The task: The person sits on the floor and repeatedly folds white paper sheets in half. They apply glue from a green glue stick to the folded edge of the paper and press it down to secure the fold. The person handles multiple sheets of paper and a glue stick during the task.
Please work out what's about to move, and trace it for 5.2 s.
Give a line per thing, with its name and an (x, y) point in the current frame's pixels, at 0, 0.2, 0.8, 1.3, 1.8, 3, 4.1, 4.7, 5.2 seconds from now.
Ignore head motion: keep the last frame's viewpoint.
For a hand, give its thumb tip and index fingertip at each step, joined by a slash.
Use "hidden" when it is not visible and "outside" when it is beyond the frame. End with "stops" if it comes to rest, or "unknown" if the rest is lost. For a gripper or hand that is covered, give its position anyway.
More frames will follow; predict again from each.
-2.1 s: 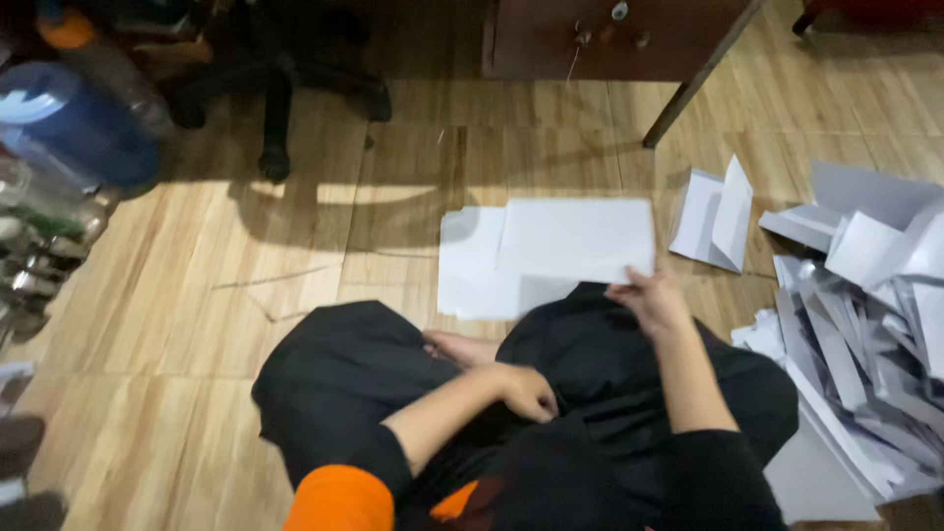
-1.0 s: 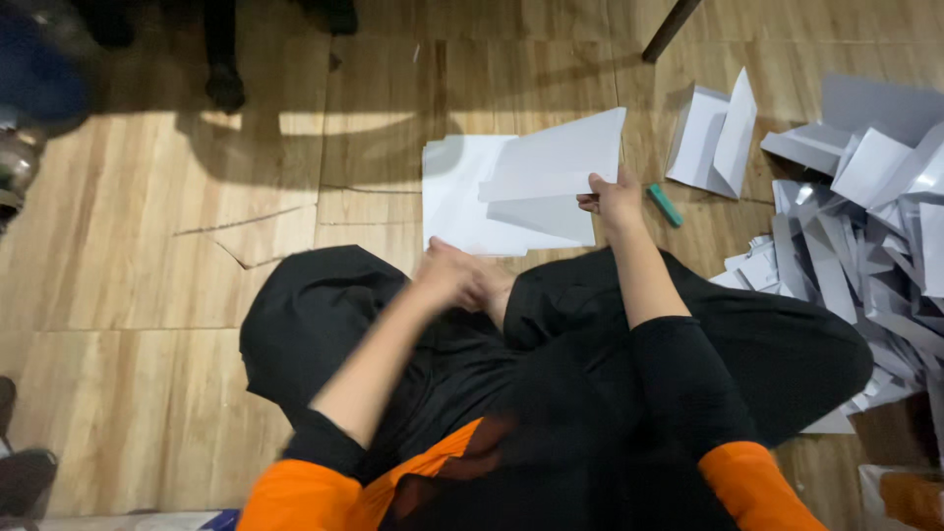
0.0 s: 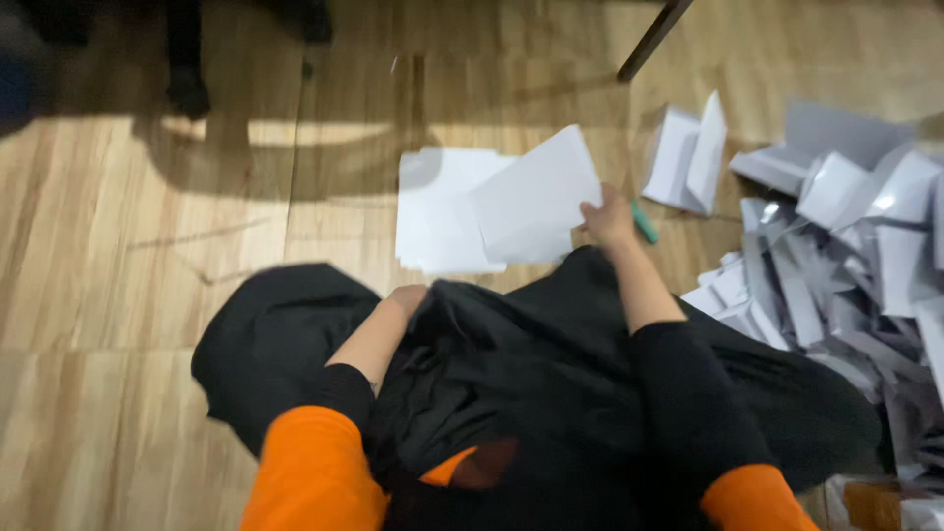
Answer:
white paper sheet: (537, 195) (539, 184) (472, 224) (459, 210) (453, 209) (450, 219) (458, 131) (472, 212) (886, 101)
left hand: (438, 306)/(440, 303) (411, 333)/(407, 328) (486, 286)/(472, 291) (502, 195)/(497, 174) (498, 202)/(508, 178) (484, 202)/(498, 180) (430, 113)/(414, 135) (498, 203)/(499, 178) (443, 163)/(424, 142)
right hand: (586, 199)/(598, 182) (584, 203)/(602, 192) (518, 229)/(534, 220) (518, 228)/(525, 224) (513, 225)/(516, 212) (520, 228)/(507, 204) (513, 191)/(531, 192) (513, 210)/(525, 189) (879, 172)/(892, 180)

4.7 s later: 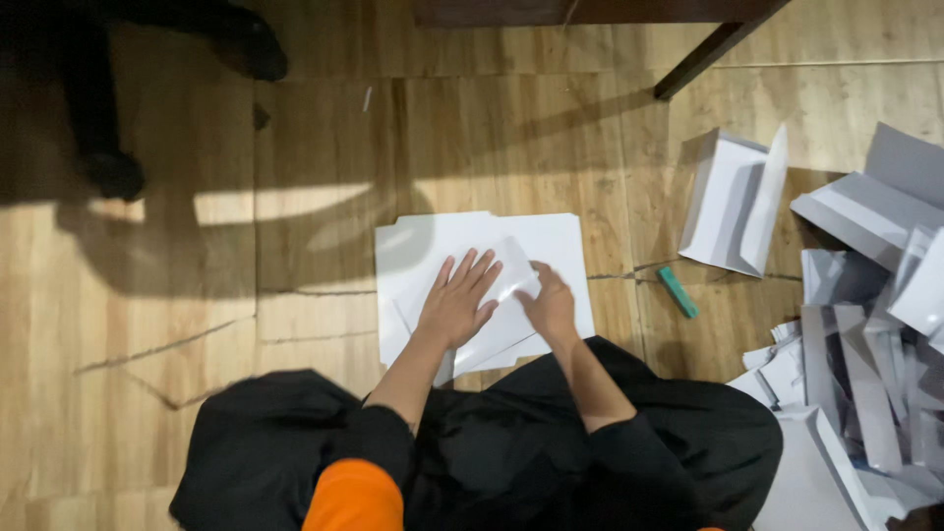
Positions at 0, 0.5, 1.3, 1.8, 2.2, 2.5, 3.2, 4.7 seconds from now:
white paper sheet: (469, 302) outside hidden hidden hidden hidden hidden hidden
white paper sheet: (509, 243) (509, 243) (509, 243) (473, 267) (465, 267) (467, 267) (440, 258) (443, 246)
left hand: (499, 303)/(500, 265) (428, 284)/(403, 255) (397, 282)/(374, 268) (412, 291)/(383, 268) (433, 296)/(406, 252) (452, 302)/(432, 256) (474, 278)/(451, 277) (447, 273)/(438, 289)
right hand: (517, 292)/(531, 263) outside (556, 274)/(575, 264) (575, 271)/(588, 271) (561, 274)/(583, 251) (570, 275)/(586, 265) (481, 272)/(481, 232) (485, 244)/(491, 213)

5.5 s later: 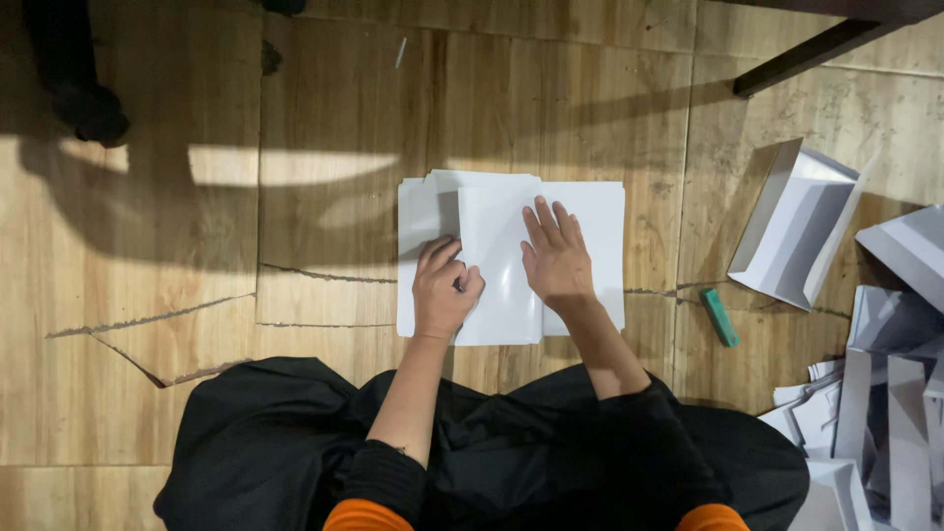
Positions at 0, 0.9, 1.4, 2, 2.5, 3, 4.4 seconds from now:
green glue stick: (718, 317) (718, 317) (718, 317) (718, 317) (718, 317) (715, 305) (634, 321)
left hand: (473, 267)/(459, 285) (472, 268)/(460, 285) (488, 275)/(454, 287) (486, 271)/(453, 282) (483, 274)/(456, 230) (474, 272)/(477, 244) (555, 299)/(513, 246)
right hand: (526, 243)/(528, 211) (530, 340)/(523, 273) (523, 335)/(520, 274) (530, 330)/(524, 272) (519, 231)/(534, 197) (695, 296)/(733, 287) (617, 319)/(633, 302)

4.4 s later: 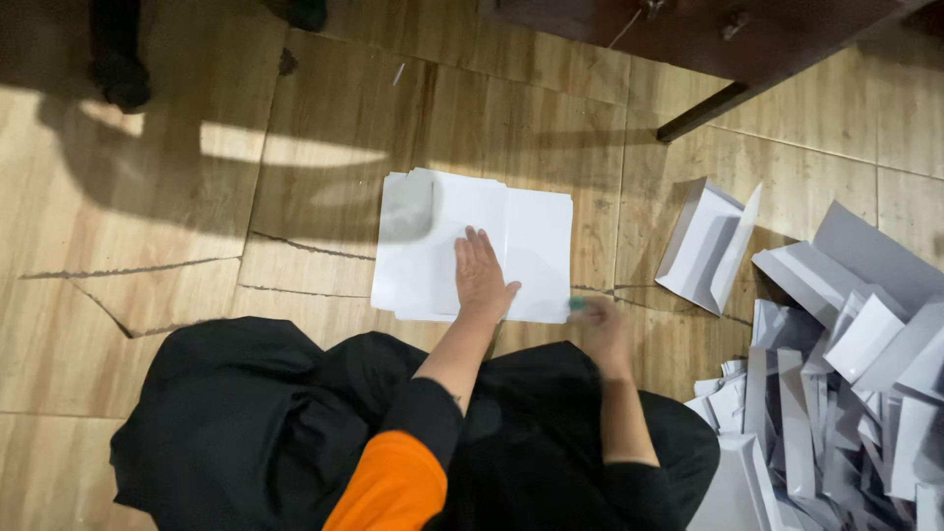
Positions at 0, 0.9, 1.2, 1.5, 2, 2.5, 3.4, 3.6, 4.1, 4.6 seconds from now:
green glue stick: (580, 307) (597, 326) stops
left hand: (515, 283)/(482, 236) (453, 263)/(465, 232) (467, 264)/(467, 231) (465, 264)/(476, 234) (465, 263)/(474, 233) (466, 264)/(472, 233) (486, 281)/(473, 235) stops
right hand: (566, 310)/(580, 298) (507, 263)/(514, 250) (505, 266)/(505, 248) (472, 266)/(471, 261) (466, 253)/(479, 220) (473, 244)/(478, 213) (486, 317)/(485, 272) (483, 315)/(507, 254) (484, 222)/(543, 175) (508, 354)/(540, 279)

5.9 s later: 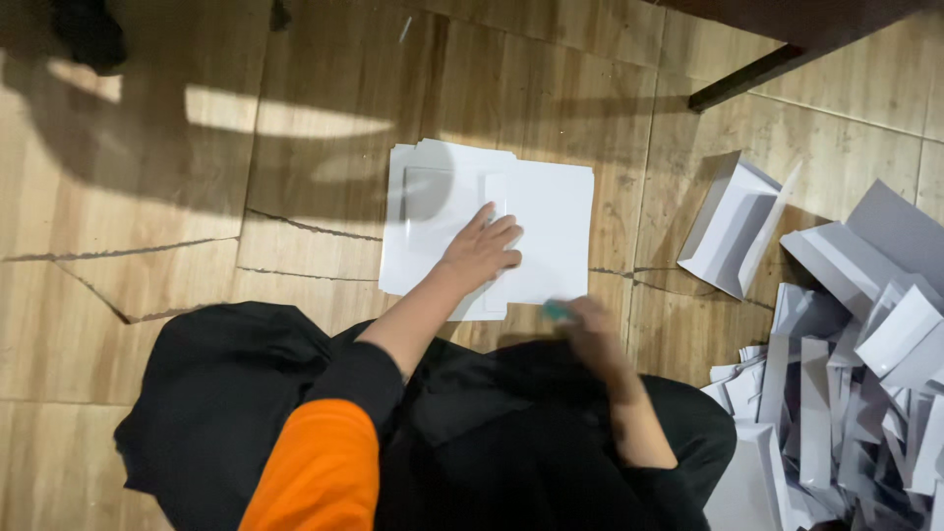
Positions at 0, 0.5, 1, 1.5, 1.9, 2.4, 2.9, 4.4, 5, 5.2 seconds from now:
white paper sheet: (454, 242) (450, 296) (434, 286) (463, 271) (462, 276) (460, 276) (467, 274) (449, 279) (442, 272) (445, 272)
green glue stick: (558, 311) (662, 277) stops
left hand: (494, 275)/(512, 258) (480, 266)/(467, 246) (473, 234)/(463, 228) (479, 216)/(498, 206) (480, 215)/(478, 218) (479, 234)/(496, 220) (474, 254)/(498, 211) (478, 226)/(483, 224) (470, 232)/(493, 212) (480, 249)/(474, 204)
right hand: (551, 322)/(553, 303) (500, 312)/(533, 285) (503, 290)/(530, 271) (526, 251)/(526, 236) (525, 251)/(520, 237) (518, 264)/(500, 235) (545, 287)/(532, 262) (521, 273)/(509, 249) (541, 273)/(526, 255) (528, 270)/(523, 262)

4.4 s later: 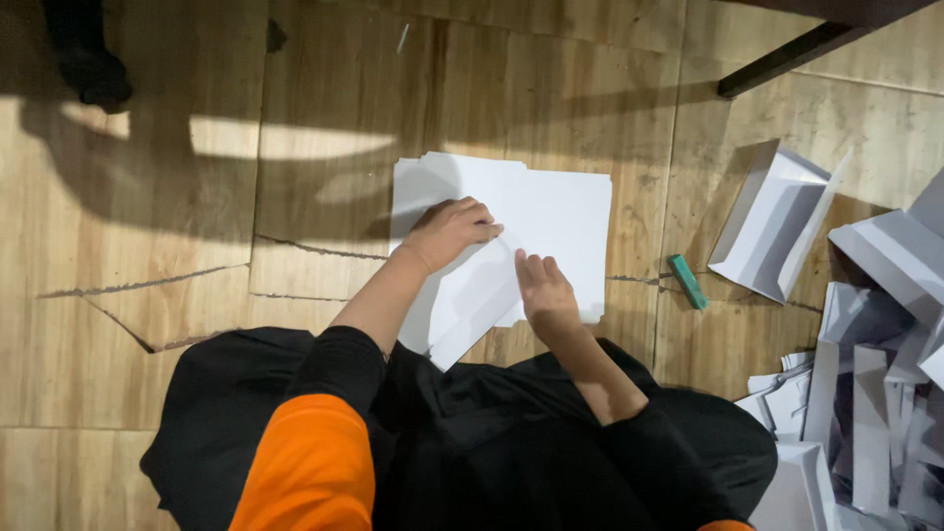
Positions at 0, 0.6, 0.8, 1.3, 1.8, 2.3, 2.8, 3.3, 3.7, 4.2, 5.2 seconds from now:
white paper sheet: (460, 292) (452, 286) (455, 286) (538, 326) outside hidden hidden hidden hidden hidden hidden
white paper sheet: (524, 226) (524, 226) (524, 226) (524, 226) (524, 226) (524, 226) (524, 226) (504, 249) (469, 248) stops
left hand: (485, 239)/(491, 236) (477, 246)/(499, 224) (488, 263)/(480, 217) (527, 283)/(511, 249) (415, 286)/(398, 267) (415, 291)/(390, 258) (412, 298)/(386, 268) (450, 297)/(452, 262) (460, 253)/(454, 253) (470, 246)/(445, 257) (470, 248)/(445, 261)
right hand: (534, 284)/(520, 259) (551, 288)/(536, 268) (540, 282)/(535, 273) (567, 316)/(571, 300) (884, 409)/(879, 395) (584, 285)/(603, 274) (587, 298)/(603, 283) (634, 281)/(604, 262) (481, 275)/(505, 225) (509, 242)/(530, 205) (527, 216)/(534, 188)

